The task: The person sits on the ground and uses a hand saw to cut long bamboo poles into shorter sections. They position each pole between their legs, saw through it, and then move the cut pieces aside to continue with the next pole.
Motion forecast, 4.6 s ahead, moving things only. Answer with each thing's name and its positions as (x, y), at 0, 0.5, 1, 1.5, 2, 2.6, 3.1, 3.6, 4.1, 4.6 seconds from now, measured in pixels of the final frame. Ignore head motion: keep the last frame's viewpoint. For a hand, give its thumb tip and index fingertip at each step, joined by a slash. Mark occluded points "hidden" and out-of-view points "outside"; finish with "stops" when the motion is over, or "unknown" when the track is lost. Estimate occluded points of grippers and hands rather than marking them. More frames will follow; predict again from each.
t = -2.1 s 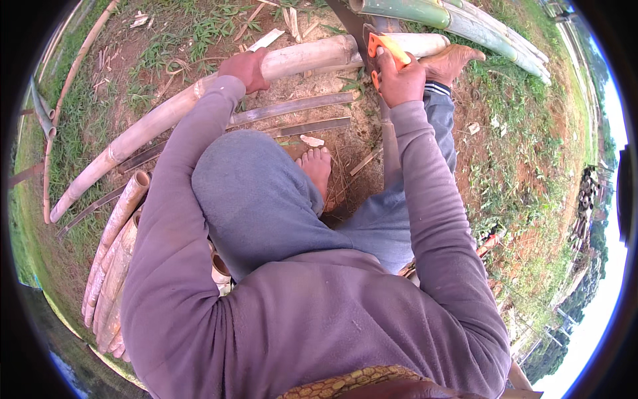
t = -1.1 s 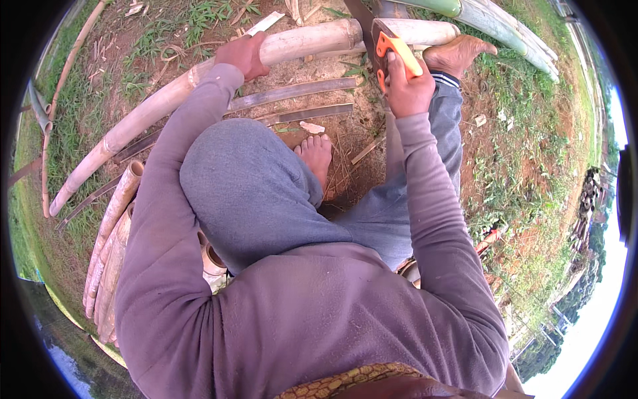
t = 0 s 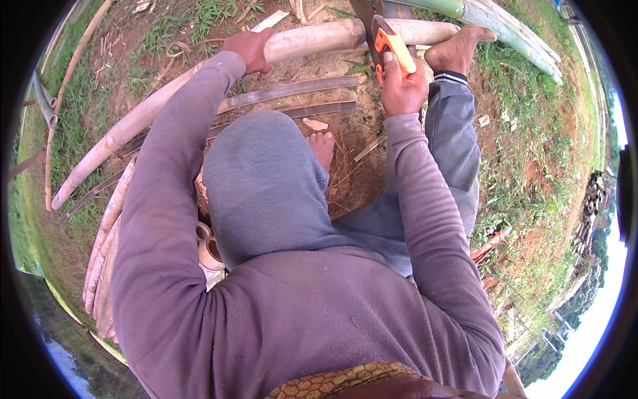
hand saw with orange handle: (379, 34) (379, 35) (391, 60) (392, 60) (394, 66) (394, 66) (387, 42) (386, 52) (386, 64) (389, 74)
long pale bamboo pole: (191, 77) (199, 75) (174, 86) (197, 76) (170, 89) (194, 77) (201, 75) (198, 74) (197, 74) (192, 76)
left hand: (265, 68)/(266, 41) (267, 64)/(266, 37) (263, 69)/(268, 41) (271, 63)/(272, 34) (268, 66)/(279, 39) (280, 64)/(276, 37) (284, 65)/(281, 39) (282, 67)/(281, 37) (278, 68)/(277, 37) (276, 68)/(275, 36)
right hand: (386, 53)/(392, 56) (384, 64)/(388, 64) (394, 103)/(400, 103) (404, 91)/(416, 79) (407, 99)/(420, 82) (407, 102)/(421, 86) (396, 72)/(404, 62) (392, 90)/(398, 89) (388, 107)/(398, 108) (390, 122)/(401, 120)

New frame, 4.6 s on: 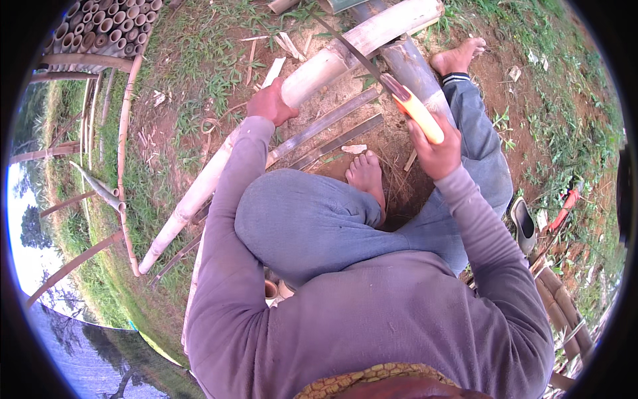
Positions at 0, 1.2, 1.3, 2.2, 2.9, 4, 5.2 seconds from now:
hand saw with orange handle: (385, 80) (368, 70) (379, 84) (357, 46) (394, 101) (416, 135) (381, 80)
long pale bamboo pole: (228, 148) (221, 157) (219, 161) (220, 152) (217, 163) stops
right hand: (408, 126)/(418, 119) (388, 107)/(400, 103) (402, 131)/(412, 124) (380, 90)/(392, 84) (417, 147)/(425, 140) (430, 174)/(438, 165) (404, 117)/(414, 111)

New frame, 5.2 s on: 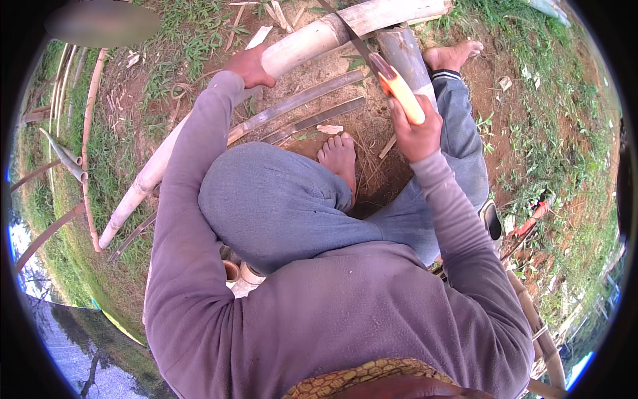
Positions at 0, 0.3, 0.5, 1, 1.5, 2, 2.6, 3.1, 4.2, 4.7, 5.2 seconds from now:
hand saw with orange handle: (374, 62) (390, 95) (385, 80) (379, 61) (391, 81) (391, 78) (375, 51) (451, 98) (466, 103) (458, 111) (463, 110)
long pale bamboo pole: (180, 130) (174, 139) (180, 131) (196, 112) (204, 128) (180, 149) (200, 115) (251, 116) (232, 130) (247, 88) (259, 80)
left hand: (271, 83)/(268, 54) (266, 86)/(263, 55) (271, 89)/(271, 57) (274, 78)/(264, 46) (288, 95)/(276, 64) (284, 98)/(287, 62) (283, 77)/(275, 50) (350, 94)/(348, 60) (189, 138)/(195, 139) (172, 101)/(180, 103) (356, 91)/(352, 38)
right hand: (392, 103)/(403, 98) (403, 142)/(414, 136) (398, 128)/(409, 124) (396, 109)/(401, 100) (405, 127)/(410, 122) (408, 122)/(413, 116) (395, 91)/(400, 87) (468, 146)/(468, 146) (483, 153)/(480, 142) (471, 152)/(467, 157) (469, 150)/(468, 149)

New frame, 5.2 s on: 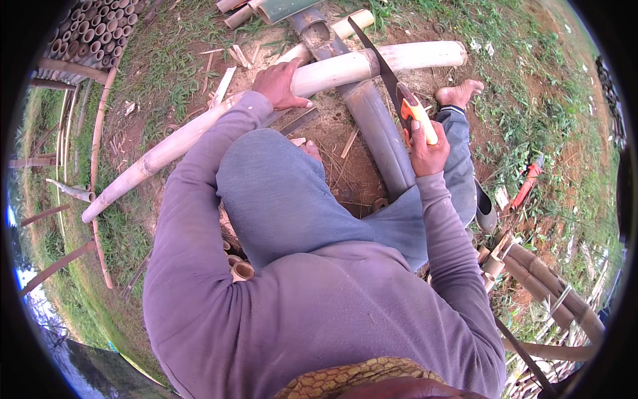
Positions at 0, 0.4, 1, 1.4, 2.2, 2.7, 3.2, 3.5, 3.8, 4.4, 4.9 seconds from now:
hand saw with orange handle: (397, 90) (399, 106) (385, 58) (394, 80) (396, 79) (393, 68) (388, 61) (415, 137) (388, 71) (387, 71) (391, 83)
long pale bamboo pole: (227, 108) (254, 101) (251, 98) (252, 101) (250, 95) (251, 93) (250, 95) (243, 100) (248, 100) (247, 101) (252, 107)
left hand: (306, 102)/(295, 60) (355, 88)/(343, 55) (355, 79)/(347, 52) (359, 85)/(350, 60) (359, 78)/(349, 53) (358, 78)/(349, 56) (360, 78)/(351, 54) (352, 78)/(343, 55) (359, 81)/(347, 50) (351, 57)/(325, 61) (357, 83)/(345, 56)
right hand: (413, 123)/(415, 124) (402, 140)/(406, 139) (395, 78)/(400, 82) (409, 114)/(412, 116) (413, 112)/(416, 116) (406, 102)/(409, 107) (403, 92)/(406, 98) (428, 165)/(427, 169) (398, 95)/(401, 98) (396, 96)/(399, 99) (403, 111)/(405, 115)

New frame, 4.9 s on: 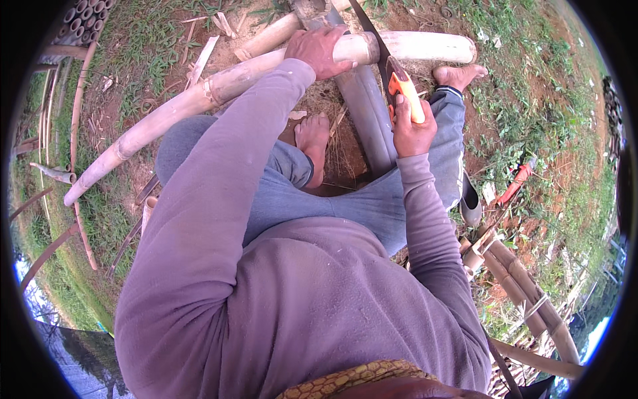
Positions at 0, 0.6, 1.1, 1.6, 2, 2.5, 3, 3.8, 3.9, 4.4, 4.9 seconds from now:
hand saw with orange handle: (389, 66) (408, 114) (408, 116) (407, 121) (393, 77) (396, 80) (402, 85) (398, 35) (394, 48) (396, 55) (393, 61)
long pale bamboo pole: (232, 82) (222, 77) (219, 74) (214, 73) (207, 71) (198, 72) (179, 82) (148, 96) (143, 104) (142, 102) (139, 107)
left hand: (351, 60)/(340, 30) (338, 60)/(342, 26) (336, 55)/(334, 24) (337, 53)/(338, 20) (336, 52)/(337, 17) (337, 50)/(335, 17) (334, 48)/(332, 17) (338, 42)/(339, 16) (335, 39)/(336, 13) stops
right hand: (399, 97)/(400, 101) (420, 150)/(420, 148) (420, 154)/(420, 154) (423, 159)/(420, 161) (406, 119)/(406, 122) (402, 122)/(405, 121) (403, 127)/(406, 127) (394, 69)/(399, 72) (393, 84)/(398, 85) (396, 91)/(400, 94) (395, 103)/(400, 103)

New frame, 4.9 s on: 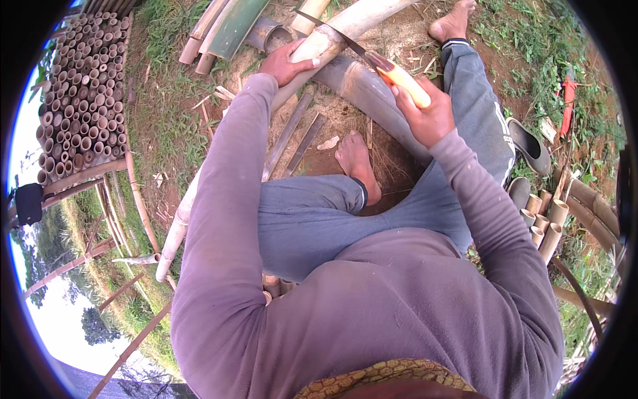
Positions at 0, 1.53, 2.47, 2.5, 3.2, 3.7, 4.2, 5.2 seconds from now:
hand saw with orange handle: (371, 58) (405, 93) (414, 43) (417, 40) outside stops
long pale bamboo pole: (189, 196) (276, 98) (278, 104) (279, 101) (280, 99) (284, 95) (316, 50) (271, 129)
short pale bamboo section: hidden hidden (388, 22) (388, 22) (381, 22) (383, 31) (483, 116) hidden
left hand: (319, 59)/(306, 35) (313, 63)/(301, 42) (313, 68)/(302, 46) (313, 69)/(303, 46) (314, 69)/(304, 44) (310, 69)/(301, 43) (318, 76)/(296, 37) (325, 109)/(319, 64)
right hand: (401, 95)/(408, 91) (427, 136)/(431, 130) (408, 79)/(418, 68) (409, 80)/(420, 68) (395, 28)/(392, 8) (417, 40)/(408, 19) (483, 154)/(507, 121) (497, 255)/(512, 246)

